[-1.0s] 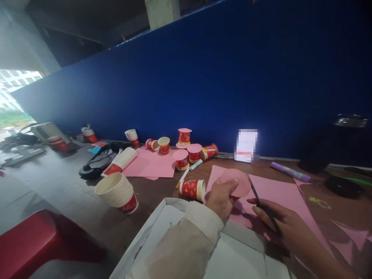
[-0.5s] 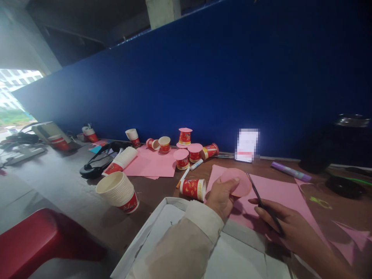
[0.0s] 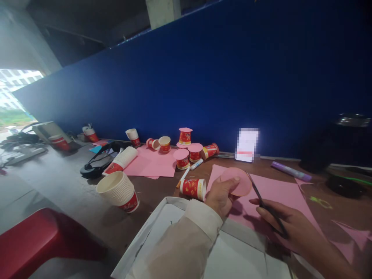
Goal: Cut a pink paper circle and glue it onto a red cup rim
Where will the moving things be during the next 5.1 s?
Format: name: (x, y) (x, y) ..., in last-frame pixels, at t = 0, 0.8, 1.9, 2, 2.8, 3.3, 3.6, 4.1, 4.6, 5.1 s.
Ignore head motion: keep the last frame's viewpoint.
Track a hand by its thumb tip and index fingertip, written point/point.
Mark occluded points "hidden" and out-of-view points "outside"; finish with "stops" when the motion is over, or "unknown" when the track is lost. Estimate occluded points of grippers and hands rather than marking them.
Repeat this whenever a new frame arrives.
right hand: (256, 205)/(255, 202) (258, 210)/(255, 205) (256, 208)/(251, 204) (257, 205)/(252, 202) (249, 206)/(245, 204) stops

